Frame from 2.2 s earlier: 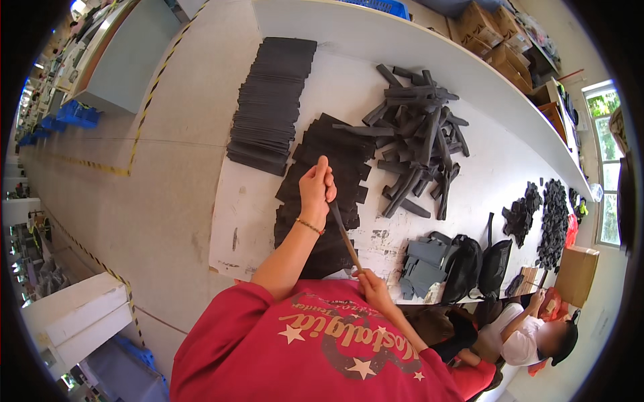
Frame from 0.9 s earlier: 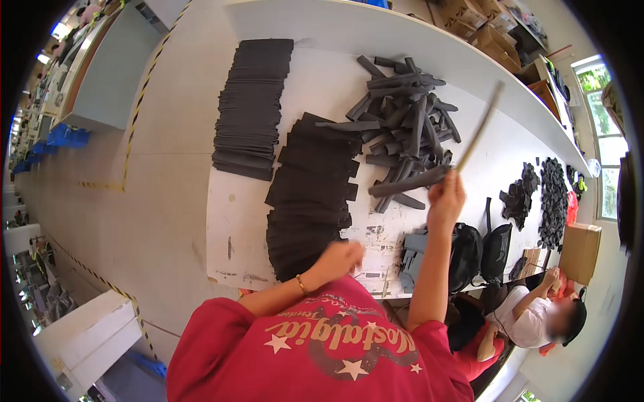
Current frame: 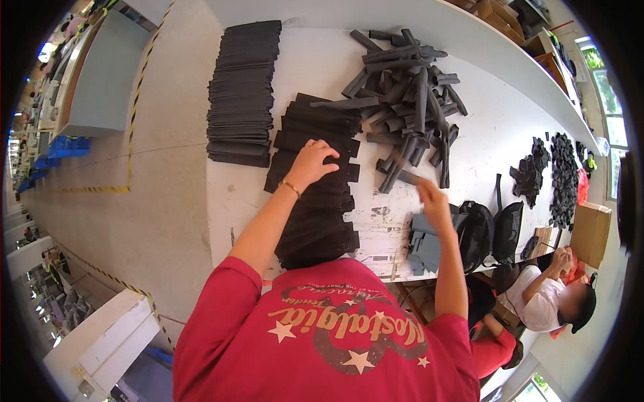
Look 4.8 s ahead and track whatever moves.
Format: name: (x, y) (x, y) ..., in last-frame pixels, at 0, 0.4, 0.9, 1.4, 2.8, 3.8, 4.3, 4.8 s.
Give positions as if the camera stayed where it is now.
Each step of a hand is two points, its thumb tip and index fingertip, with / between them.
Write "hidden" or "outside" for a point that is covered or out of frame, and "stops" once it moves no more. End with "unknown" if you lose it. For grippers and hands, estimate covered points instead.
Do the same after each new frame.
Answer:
thin wooden stick: (401, 169) (381, 188) (329, 185) (328, 231) (414, 162) (433, 118) (397, 134) (395, 156)
dark gray fabric sleeve: (327, 164) (327, 164) (320, 179) (287, 172) (352, 209) (399, 164) (378, 196) hidden
left hand: (335, 164)/(335, 157) (334, 159)/(333, 156) (311, 158)/(308, 149) (278, 132)/(285, 135) (315, 148)/(323, 156) (389, 204)/(390, 213) (354, 146)/(357, 150) (338, 159)/(338, 153)
right hand: (420, 189)/(418, 180) (412, 217)/(410, 211) (354, 211)/(349, 204) (355, 261)/(357, 264) (385, 215)/(391, 199) (409, 168)/(406, 173) (388, 189)/(384, 188) (420, 191)/(415, 188)

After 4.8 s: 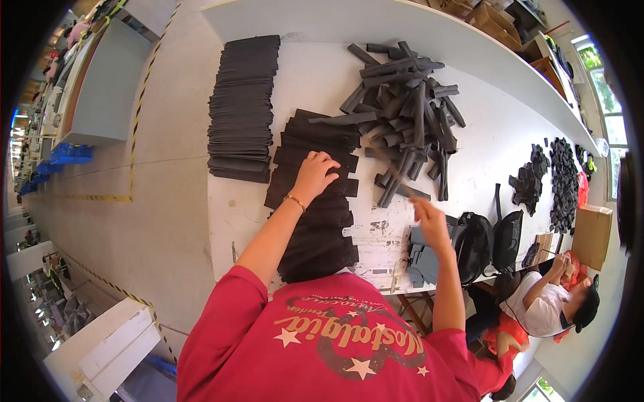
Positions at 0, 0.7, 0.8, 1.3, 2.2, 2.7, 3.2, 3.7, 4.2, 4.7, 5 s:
thin wooden stick: (392, 171) (369, 200) (355, 200) (331, 225) (365, 174) (475, 130) (407, 132) (467, 111) (416, 193) (390, 205) (382, 201)
dark gray fabric sleeve: (326, 175) (345, 191) (346, 196) (314, 199) (346, 212) (399, 208) (374, 196) (405, 166) hidden hidden hidden
dark gray fabric sleeve: hidden hidden (343, 183) (343, 183) (343, 183) (343, 183) (343, 183) (343, 183) (355, 176) (340, 187) (329, 186)
left hand: (336, 174)/(336, 168) (354, 194)/(354, 189) (348, 185)/(339, 171) (299, 167)/(308, 171) (317, 172)/(325, 176) (381, 237)/(379, 251) (375, 182)/(377, 177) (361, 173)/(358, 179) (362, 182)/(360, 179) (363, 190)/(362, 185) (329, 177)/(331, 169)
right hand: (418, 205)/(413, 202) (384, 214)/(381, 207) (368, 216)/(363, 212) (344, 250)/(343, 251) (359, 219)/(361, 218) (437, 168)/(429, 170) (393, 185)/(390, 183) (434, 156)/(430, 158) (446, 222)/(445, 214) (417, 223)/(414, 217) (417, 227)/(415, 220)

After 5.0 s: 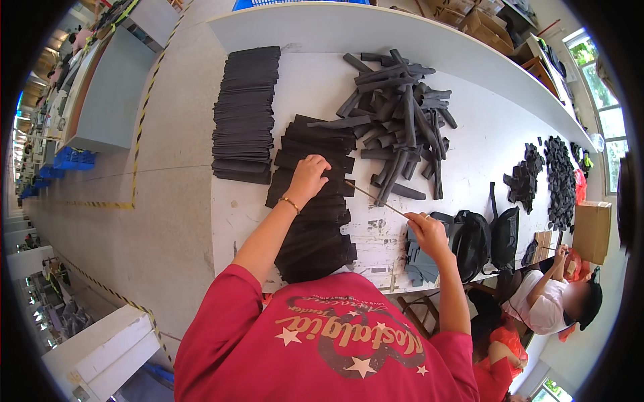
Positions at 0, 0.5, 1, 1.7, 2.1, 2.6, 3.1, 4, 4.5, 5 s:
thin wooden stick: (377, 199) (373, 195) (367, 196) (330, 217) (351, 231) (347, 259) (373, 149) (371, 128) (368, 144) (437, 121)
dark gray fabric sleeve: (326, 185) (326, 185) (328, 187) (314, 193) (332, 199) (304, 203) (346, 197) (363, 211) (352, 219) (429, 103)
left hand: (327, 179)/(328, 170) (326, 178)/(323, 175) (339, 182)/(337, 178) (304, 169)/(312, 170) (320, 169)/(333, 172) (275, 159)/(287, 163) (321, 161)/(331, 168) (366, 193)/(366, 186) (347, 182)/(350, 181) (331, 182)/(331, 175)
right hand: (412, 223)/(409, 217) (406, 217)/(404, 212) (393, 213)/(391, 205) (343, 238)/(340, 232) (364, 260)/(359, 256) (377, 291)/(370, 292) (360, 198)/(359, 196) (381, 178)/(380, 181) (360, 195)/(364, 197) (437, 150)/(439, 143)

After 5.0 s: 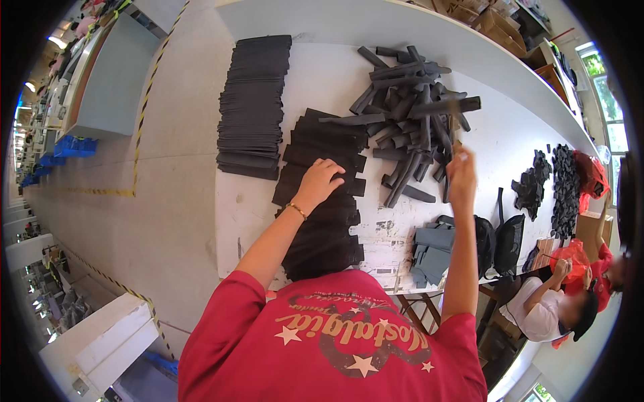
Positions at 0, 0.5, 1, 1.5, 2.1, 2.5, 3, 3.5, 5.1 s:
thin wooden stick: (455, 126) (385, 201) (393, 194) (384, 206) (338, 216) (348, 240) (358, 248) (393, 220) (356, 148)
dark gray fabric sleeve: (334, 184) (335, 181) (332, 181) (365, 197) (327, 199) (322, 203) (333, 198) (381, 148) (342, 157)
left hand: (341, 180)/(341, 174) (337, 176)/(337, 173) (342, 176)/(342, 173) (371, 205)/(372, 201) (318, 173)/(324, 175) (308, 163)/(312, 172) (346, 182)/(345, 178) (312, 158)/(337, 162) (348, 163)/(350, 162)
right hand: (453, 156)/(455, 149) (416, 226)/(415, 221) (426, 226)/(425, 221) (390, 217)/(388, 204) (348, 235)/(347, 233) (369, 276)/(367, 275) (381, 284)/(379, 284) (398, 264)/(395, 271) (369, 192)/(371, 189)

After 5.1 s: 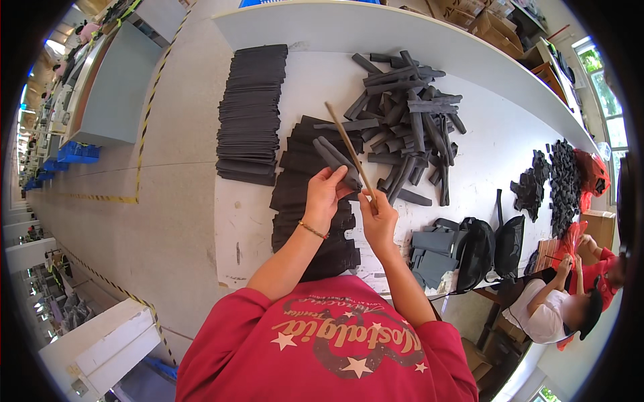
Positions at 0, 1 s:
thin wooden stick: (350, 153) (397, 136)
dark gray fabric sleeve: (337, 163) (318, 162)
left hand: (343, 168)/(345, 167) (322, 161)/(325, 163)
right hand: (363, 197)/(366, 193) (379, 185)/(377, 190)

